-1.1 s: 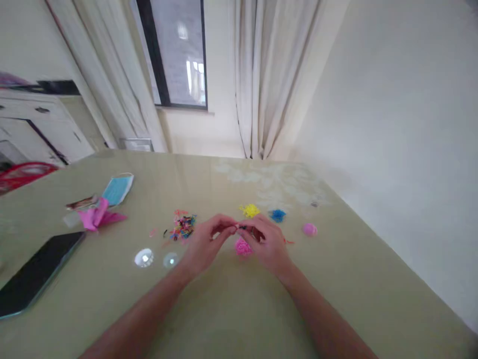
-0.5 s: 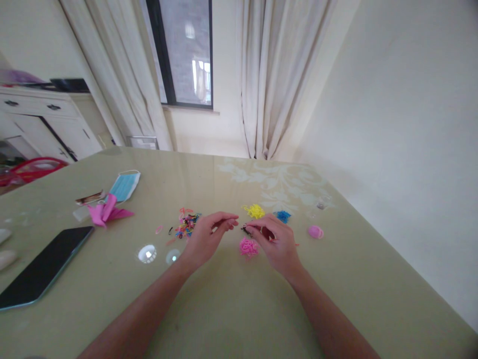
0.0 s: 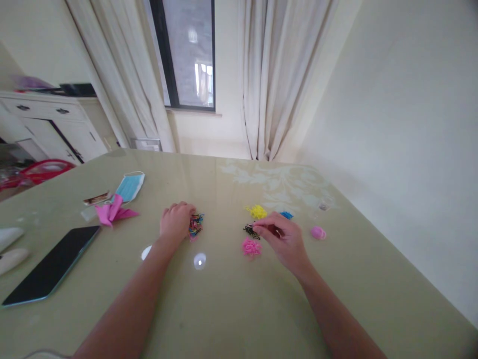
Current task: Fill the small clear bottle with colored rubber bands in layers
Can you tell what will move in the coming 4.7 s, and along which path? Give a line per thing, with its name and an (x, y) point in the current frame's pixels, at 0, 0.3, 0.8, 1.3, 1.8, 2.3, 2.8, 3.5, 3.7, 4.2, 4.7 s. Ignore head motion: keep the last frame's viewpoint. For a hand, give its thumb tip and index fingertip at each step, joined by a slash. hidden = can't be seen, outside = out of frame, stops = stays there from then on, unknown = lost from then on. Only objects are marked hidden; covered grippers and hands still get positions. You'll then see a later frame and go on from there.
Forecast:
pink rubber band: (252, 226) (247, 240) hidden hidden hidden hidden hidden hidden hidden hidden hidden
red rubber band: hidden hidden (231, 214) (245, 227) (246, 228) (248, 227) (249, 235) (253, 235) (268, 223) (291, 238) hidden
left hand: (190, 212)/(194, 215) (190, 211)/(191, 214) (228, 212)/(231, 212) (244, 229)/(245, 226) (244, 228)/(244, 226) (244, 227)/(246, 227) (246, 229)/(245, 234) (207, 202)/(211, 200) (175, 207)/(179, 202) (178, 210)/(183, 211) (182, 210)/(185, 212)
right hand: (255, 226)/(254, 228) (248, 241)/(246, 243) (246, 237)/(246, 239) (249, 230)/(246, 226) (252, 228)/(248, 230) (253, 227)/(250, 231) (255, 230)/(253, 241) (259, 230)/(258, 239) (273, 223)/(272, 228) (296, 236)/(299, 243) (286, 235)/(287, 235)

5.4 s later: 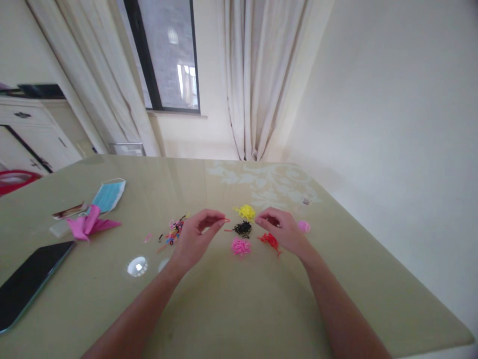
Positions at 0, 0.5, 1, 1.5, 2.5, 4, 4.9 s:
red rubber band: (228, 220) (238, 231) (239, 234) (239, 233) (238, 233) (237, 241) (259, 236)
red rubber band: (228, 230) (230, 257) (230, 257) (230, 257) (230, 257) hidden hidden
left hand: (225, 221)/(224, 219) (237, 234)/(237, 232) (235, 233)/(237, 233) (236, 232)/(236, 231) (233, 228)/(235, 237) (231, 246)/(232, 248) (190, 221)/(184, 221)
right hand: (256, 218)/(257, 224) (239, 231)/(239, 236) (240, 236)/(239, 233) (243, 232)/(240, 234) (243, 231)/(238, 232) (239, 243)/(238, 243) (264, 228)/(263, 230)

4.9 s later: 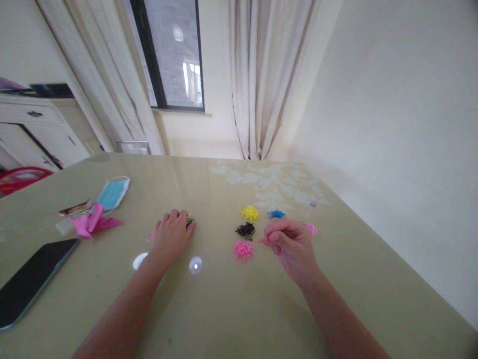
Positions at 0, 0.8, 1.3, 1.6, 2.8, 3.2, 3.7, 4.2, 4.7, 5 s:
red rubber band: (262, 240) (271, 223) (274, 235) hidden hidden hidden hidden hidden hidden hidden
blue rubber band: hidden hidden hidden hidden (241, 237) (244, 237) (256, 240) (287, 206) (282, 209) (283, 211)
left hand: (192, 221)/(186, 220) (180, 218)/(179, 222) (189, 219)/(191, 223) (191, 210)/(190, 213) (239, 238)/(241, 235) (243, 243)/(244, 237) (245, 244)/(244, 244) (200, 222)/(201, 219) (191, 223)/(192, 225) (188, 225)/(189, 229)
right hand: (268, 233)/(266, 235) (271, 217)/(276, 228) (272, 230)/(290, 239) (271, 222)/(287, 234) (242, 239)/(244, 240) (246, 241)/(248, 247) (256, 243)/(257, 248) (286, 209)/(289, 219) (284, 212)/(284, 213) (283, 210)/(283, 213)

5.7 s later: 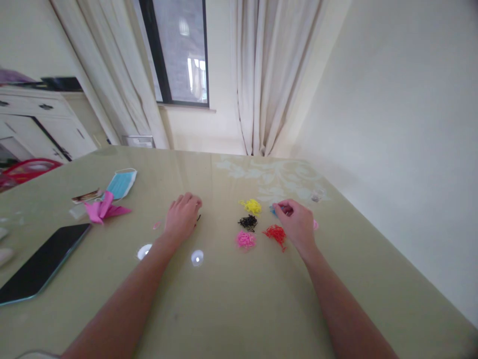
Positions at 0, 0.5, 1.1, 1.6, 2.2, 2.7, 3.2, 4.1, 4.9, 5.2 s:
blue rubber band: hidden (239, 225) (242, 226) (245, 225) (263, 216) (277, 208) hidden hidden hidden hidden
black rubber band: hidden hidden hidden hidden hidden hidden (191, 208) (204, 197) (226, 206) (244, 230)
left hand: (197, 204)/(200, 206) (239, 222)/(239, 224) (241, 222)/(239, 227) (240, 220)/(235, 231) (186, 220)/(187, 216) (188, 206)/(186, 208) (192, 201)/(194, 201) (204, 199)/(201, 199) (223, 211)/(221, 207) (241, 229)/(238, 229)
right hand: (275, 203)/(277, 209) (234, 236)/(239, 233) (245, 229)/(241, 231) (252, 225)/(248, 237) (271, 212)/(263, 226) (280, 209)/(279, 210) (271, 207)/(269, 210) (262, 212)/(259, 216) (259, 215)/(258, 219) (257, 215)/(256, 221)

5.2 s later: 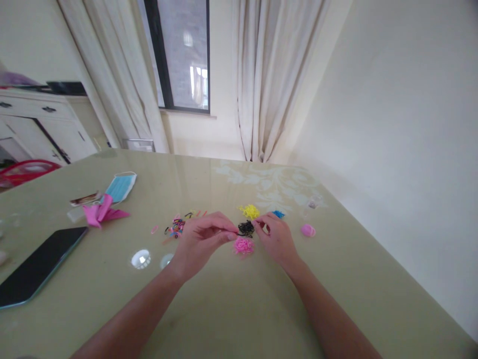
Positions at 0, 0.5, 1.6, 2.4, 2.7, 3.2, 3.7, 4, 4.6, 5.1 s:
black rubber band: (242, 235) (241, 225) hidden hidden hidden hidden hidden hidden hidden hidden
red rubber band: (203, 213) (203, 213) (221, 207) (243, 228) (262, 225) (274, 234) hidden hidden hidden hidden
yellow rubber band: hidden hidden hidden hidden hidden hidden hidden (226, 217) (243, 235) (247, 235)
left hand: (239, 234)/(236, 234) (239, 225)/(238, 225) (216, 207)/(217, 208) (239, 230)/(243, 230) (220, 214)/(220, 207) (195, 214)/(195, 217) (195, 206)/(195, 207) (229, 220)/(221, 216) (244, 238)/(238, 238) (243, 233)/(240, 238)
right hand: (255, 221)/(254, 226) (257, 220)/(256, 226) (251, 224)/(254, 232) (245, 230)/(243, 225) (263, 223)/(262, 223) (276, 231)/(274, 233) (276, 230)/(272, 232) (264, 224)/(261, 224) (242, 235)/(241, 240) (251, 235)/(250, 242)

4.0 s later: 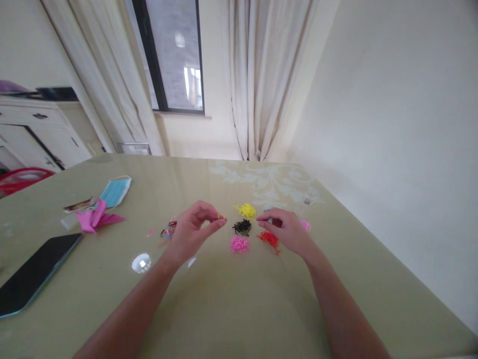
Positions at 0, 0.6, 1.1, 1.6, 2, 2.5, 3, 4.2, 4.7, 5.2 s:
yellow rubber band: (221, 216) (238, 233) (241, 234) (250, 224) (248, 210) hidden hidden hidden hidden hidden
red rubber band: hidden hidden hidden hidden hidden hidden (235, 226) (235, 228) (264, 233) hidden
left hand: (224, 220)/(216, 216) (240, 236)/(233, 237) (237, 232)/(235, 237) (205, 209)/(213, 207) (195, 213)/(196, 217) (196, 215)/(198, 217) (233, 226)/(236, 227) (232, 228)/(230, 225) (263, 231)/(267, 233) (190, 213)/(191, 212)
right hand: (260, 222)/(257, 222) (237, 234)/(237, 239) (245, 233)/(245, 240) (251, 226)/(250, 227) (252, 210)/(248, 211) (258, 211)/(254, 212) (236, 228)/(235, 227) (240, 232)/(237, 231) (274, 201)/(270, 202) (265, 206)/(261, 209)

